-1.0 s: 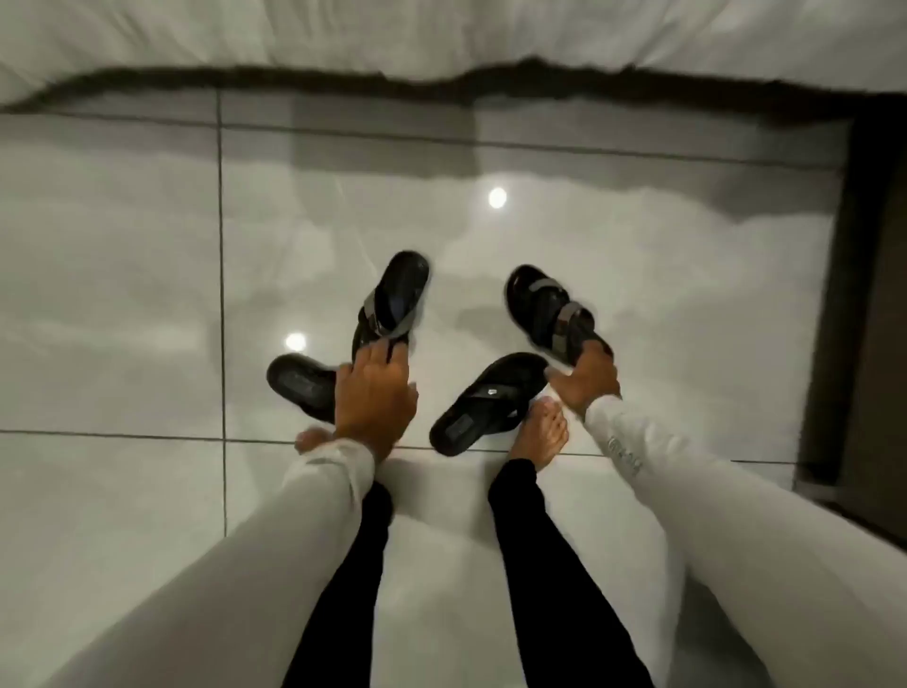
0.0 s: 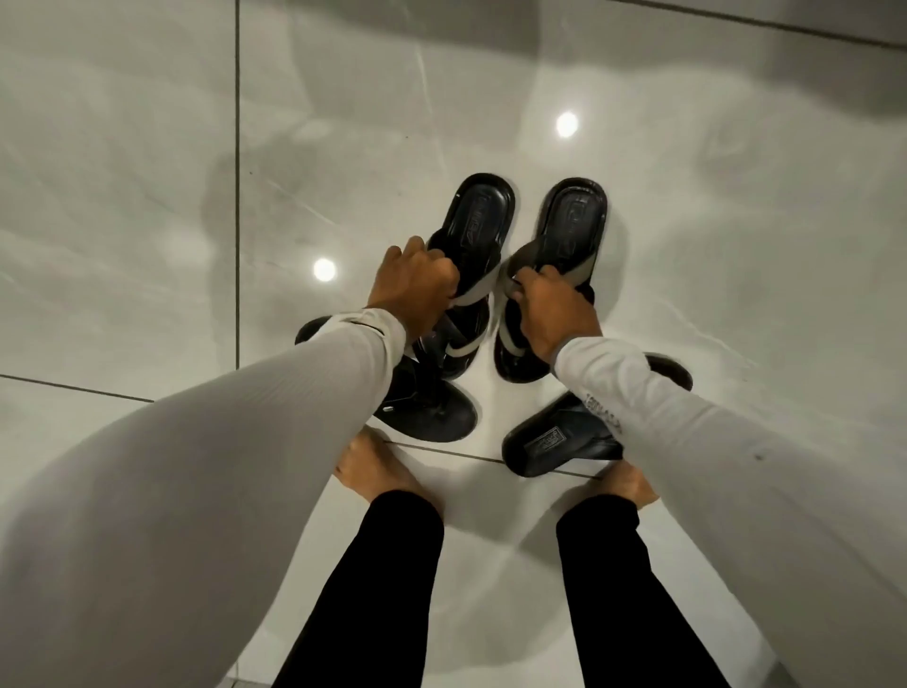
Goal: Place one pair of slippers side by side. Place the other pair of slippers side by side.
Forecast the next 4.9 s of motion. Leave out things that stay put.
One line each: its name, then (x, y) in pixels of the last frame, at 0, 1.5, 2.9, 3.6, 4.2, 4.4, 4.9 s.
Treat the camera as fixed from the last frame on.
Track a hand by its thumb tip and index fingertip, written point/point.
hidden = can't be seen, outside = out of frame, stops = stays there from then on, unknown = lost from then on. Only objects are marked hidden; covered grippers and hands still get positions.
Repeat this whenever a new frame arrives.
black sandal with grey straps: (466, 272) (363, 234) stops
black sandal with grey straps and red logo: (554, 275) (450, 225) stops
all-black flip-flop: (394, 384) (483, 432) (619, 296) (642, 283) (858, 207) (876, 206) (859, 211)
all-black flip-flop: (588, 421) (606, 415) (704, 314) (733, 290) outside outside outside
left hand: (442, 296)/(444, 284) (526, 445)/(498, 438) (660, 377)/(647, 341) (666, 309)/(658, 240) (905, 218)/(864, 171) outside/(888, 170) (783, 312)/(773, 224)
right hand: (525, 300)/(521, 286) (633, 450)/(641, 416) (694, 355)/(715, 392) (727, 349)/(795, 297) outside outside (890, 355)/outside

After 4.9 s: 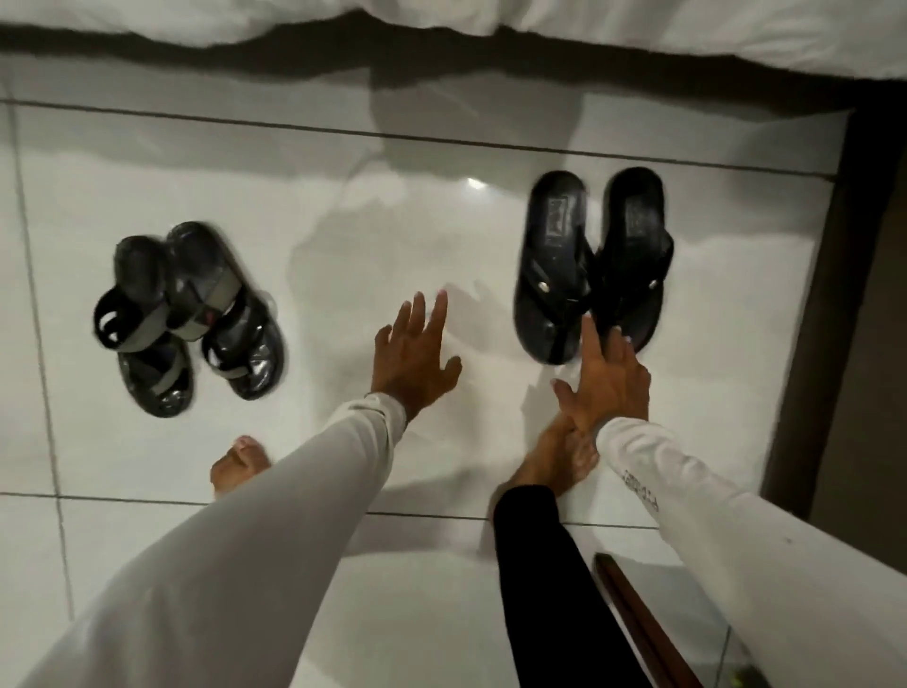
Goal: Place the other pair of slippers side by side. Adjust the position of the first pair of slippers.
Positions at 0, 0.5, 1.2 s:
left hand: (457, 361)/(439, 293) (134, 401)/(113, 344) (139, 353)/(129, 306)
right hand: (555, 385)/(593, 319) (241, 389)/(247, 316) (171, 341)/(205, 303)

